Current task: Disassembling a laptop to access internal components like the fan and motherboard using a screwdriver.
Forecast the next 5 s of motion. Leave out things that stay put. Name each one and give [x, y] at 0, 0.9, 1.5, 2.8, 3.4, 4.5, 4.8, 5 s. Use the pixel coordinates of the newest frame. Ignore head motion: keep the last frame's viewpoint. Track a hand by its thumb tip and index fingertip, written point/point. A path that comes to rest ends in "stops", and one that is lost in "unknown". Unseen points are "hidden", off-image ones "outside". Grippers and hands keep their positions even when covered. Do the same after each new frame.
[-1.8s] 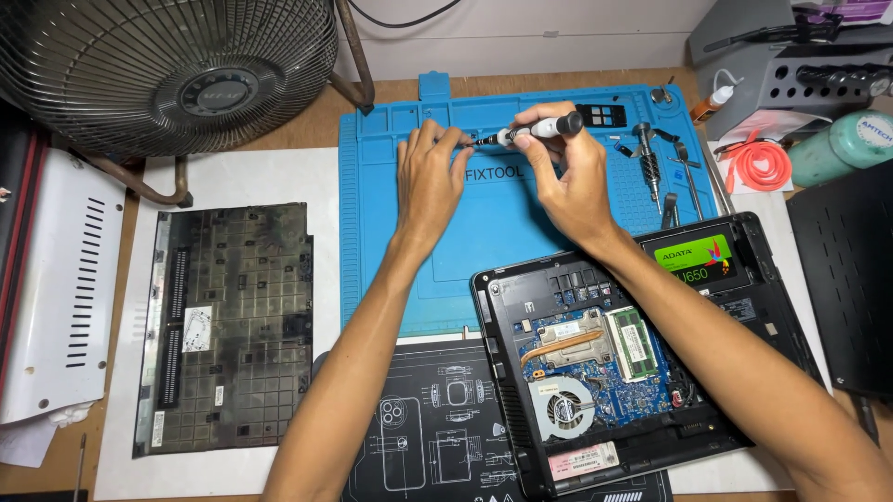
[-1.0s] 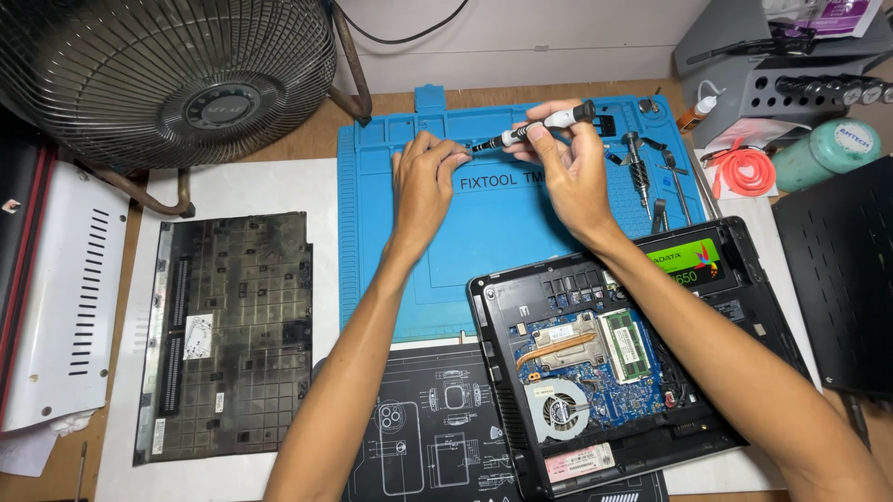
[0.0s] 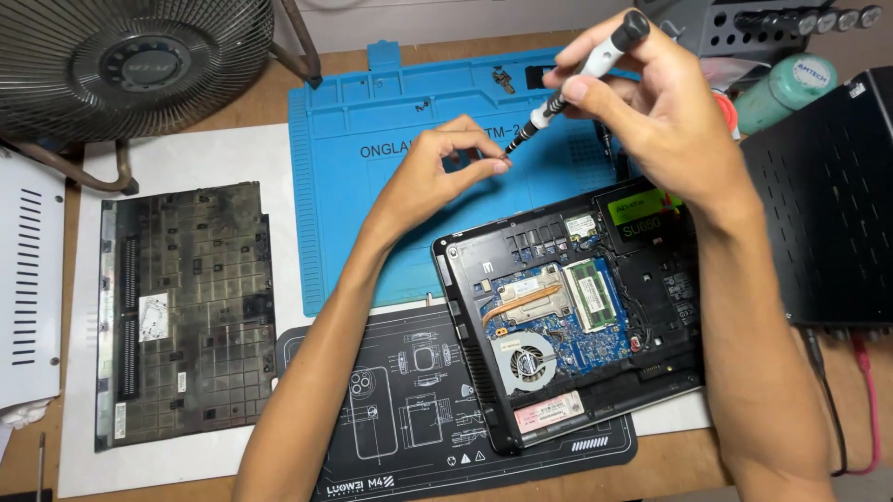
white and grey precision screwdriver: [575, 86] [552, 168] [549, 170] [565, 183] [551, 176] [551, 177] [563, 194] [561, 202]
left hand: [508, 164]/[512, 166] [541, 215]/[538, 207] [539, 215]/[538, 208] [540, 221]/[531, 215] [529, 209]/[543, 224] [534, 215]/[537, 215] [543, 250]/[549, 243] [545, 255]/[547, 254]
right hand: [569, 82]/[565, 62] [543, 185]/[535, 161] [542, 188]/[535, 160] [534, 209]/[543, 174] [554, 193]/[544, 163] [536, 200]/[550, 175] [552, 214]/[558, 186] [550, 225]/[564, 200]

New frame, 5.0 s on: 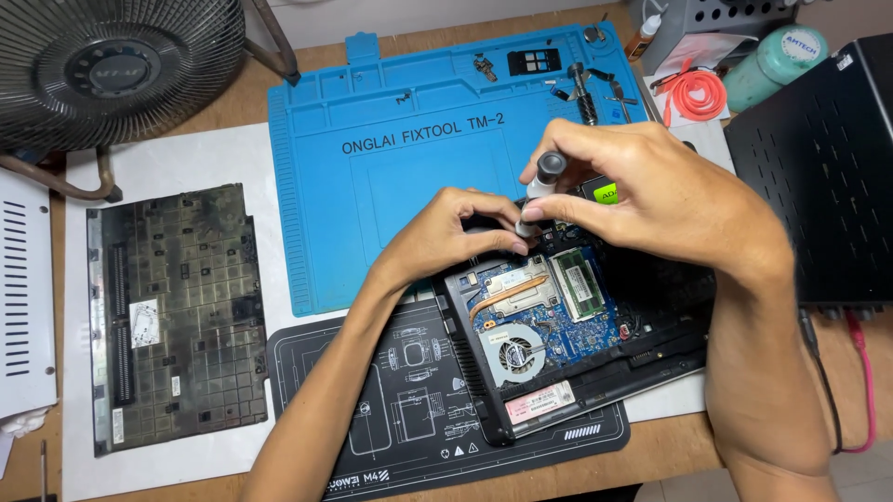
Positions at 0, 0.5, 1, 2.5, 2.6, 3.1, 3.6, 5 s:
white and grey precision screwdriver: [539, 192] [541, 225] [544, 229] [546, 221] [546, 221] [531, 227] [536, 222] [562, 187]
left hand: [528, 246]/[531, 245] [526, 252]/[533, 255] [528, 254]/[534, 259] [533, 271]/[540, 246] [524, 258]/[545, 235] [524, 260]/[534, 253] [528, 260]/[536, 252] [514, 243]/[516, 238]
right hand: [528, 217]/[542, 190] [530, 257]/[561, 220] [535, 262]/[563, 221] [539, 252]/[523, 249] [553, 238]/[526, 231] [540, 241]/[507, 235] [533, 260]/[511, 242] [561, 218]/[532, 192]

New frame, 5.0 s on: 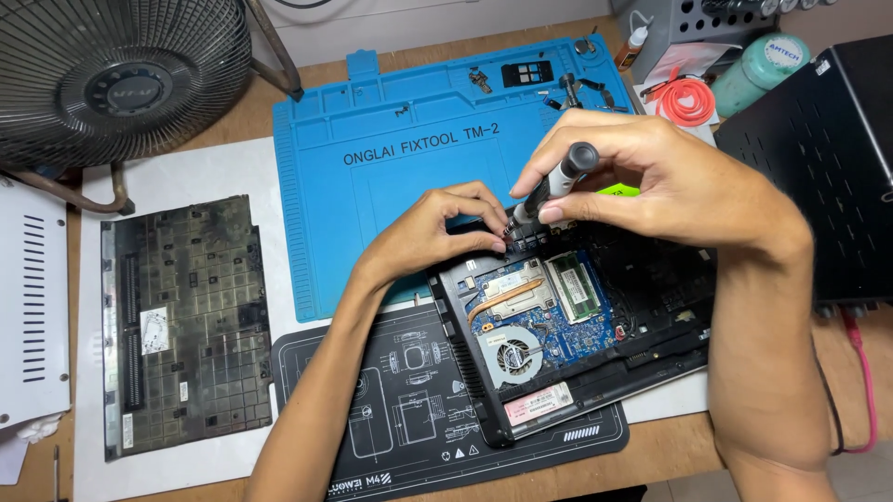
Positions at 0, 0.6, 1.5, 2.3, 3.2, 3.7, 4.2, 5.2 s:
white and grey precision screwdriver: [547, 190] [677, 208] [670, 288] [675, 283] [500, 369] [576, 307] [606, 244] [550, 397]
black laptop with exposed internals: [582, 298] [582, 298] [592, 293] [526, 249] [423, 280] [424, 258] [465, 263] [459, 287]
left hand: [507, 246]/[509, 242] [500, 186]/[512, 173] [609, 192]/[572, 195] [439, 156]/[437, 159] [347, 203]/[350, 210] [330, 201]/[330, 218] [363, 232]/[366, 241] [381, 287]/[359, 288]
right hand: [546, 219]/[519, 195] [647, 228]/[640, 206] [654, 314]/[663, 307] [669, 316]/[709, 327] [507, 309]/[515, 315] [589, 283]/[571, 320] [605, 260]/[625, 224] [532, 411]/[527, 402]

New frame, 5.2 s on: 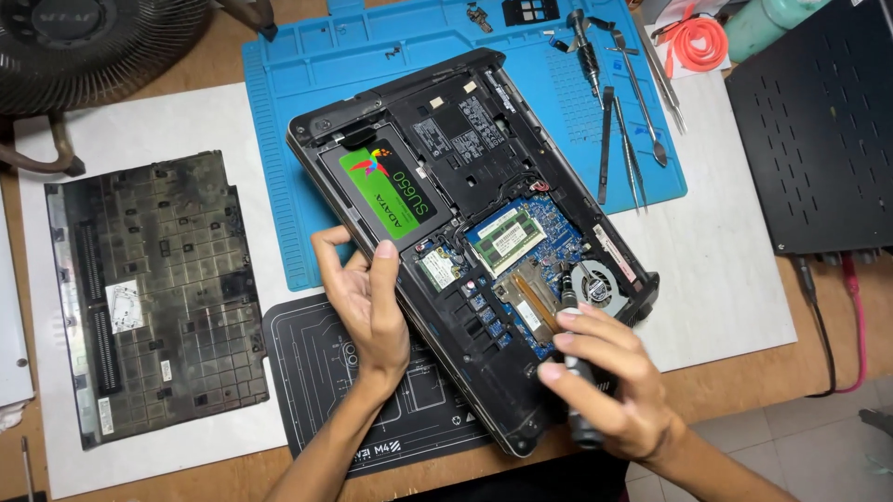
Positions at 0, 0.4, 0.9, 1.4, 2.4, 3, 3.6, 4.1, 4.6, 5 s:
white and grey precision screwdriver: [575, 356] [664, 315] [644, 311] [675, 188] [708, 133] [599, 59] [534, 45] [512, 59] [522, 58] [530, 40]
black laptop with exposed internals: [472, 244] [473, 253] [475, 249] [483, 245] [531, 228] [549, 193] [549, 201] [537, 207] [540, 212] [536, 201]
left hand: [387, 247]/[361, 249] [392, 265]/[367, 255] [387, 257]/[351, 240] [379, 228]/[336, 223] [457, 254]/[446, 233] [497, 244]/[468, 244] [497, 254]/[477, 238] [489, 266]/[446, 235] [484, 298]/[467, 281] [449, 305]/[446, 278]
right hand: [554, 370]/[552, 362] [646, 310]/[656, 306] [626, 308]/[633, 304] [707, 185]/[721, 156] [759, 123]/[758, 95] [637, 32]/[628, 9] [556, 18]/outside [520, 44]/[515, 15] [531, 39]/[524, 11] [540, 24]/outside

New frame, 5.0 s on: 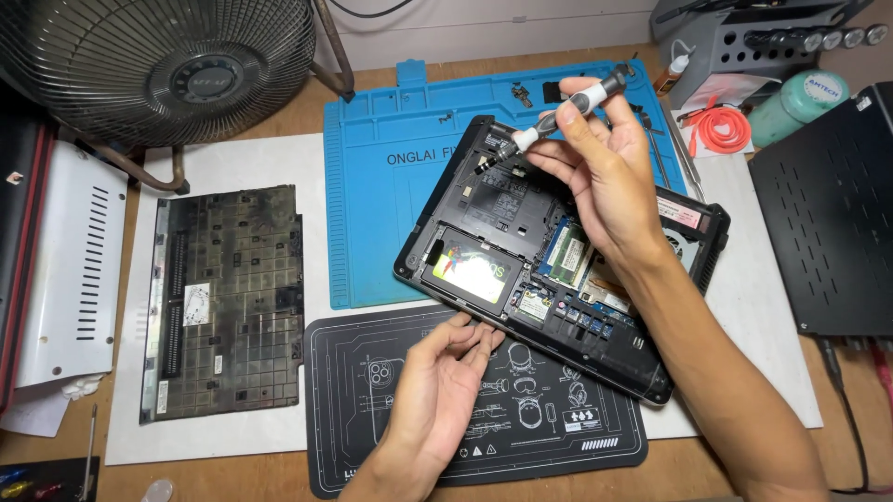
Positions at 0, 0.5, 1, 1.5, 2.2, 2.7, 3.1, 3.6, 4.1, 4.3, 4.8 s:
white and grey precision screwdriver: [555, 120] [575, 106] [573, 106] [545, 110] [500, 86] [425, 154] [420, 156] [419, 163] [434, 164] [428, 161] [425, 165]
left hand: [466, 334]/[469, 312] [460, 324]/[463, 302] [492, 183]/[484, 149] [442, 153]/[453, 156] [411, 145]/[423, 147] [392, 143]/[411, 133] [400, 161]/[418, 151] [408, 178]/[425, 162] [433, 190]/[428, 195] [429, 191]/[446, 187] [440, 212]/[426, 189]
right hand: [564, 109]/[566, 89] [586, 94]/[591, 73] [590, 86]/[597, 70] [556, 102]/[575, 73] [483, 77]/[523, 60] [413, 168]/[416, 139] [409, 170]/[410, 145] [406, 178]/[415, 158] [395, 183]/[428, 155] [414, 169]/[410, 138] [397, 180]/[420, 160]

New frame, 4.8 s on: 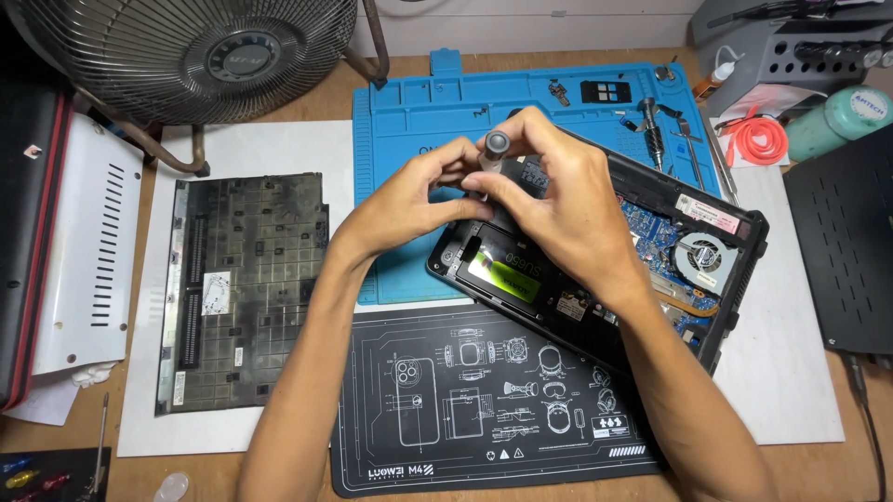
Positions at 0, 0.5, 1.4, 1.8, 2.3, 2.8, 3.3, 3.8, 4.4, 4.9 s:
white and grey precision screwdriver: [488, 163] [490, 166] [481, 158] [474, 161] [502, 169] [752, 173] [809, 186] [787, 189] stops
left hand: [494, 212]/[482, 188] [487, 193]/[492, 190] [477, 184]/[495, 190] [483, 201]/[487, 184] [501, 205]/[504, 211] [717, 211]/[714, 201] [768, 228]/[768, 217] [749, 223]/[758, 217] [736, 224]/[741, 215] [760, 234]/[730, 208]
right hand: [462, 178]/[489, 158] [453, 179]/[480, 141] [475, 177]/[465, 128] [471, 176]/[463, 148] [491, 183]/[508, 166] [751, 186]/[757, 164] [812, 203]/[821, 179] [783, 209]/[803, 183] [779, 215]/[794, 187] [811, 202]/[772, 189]

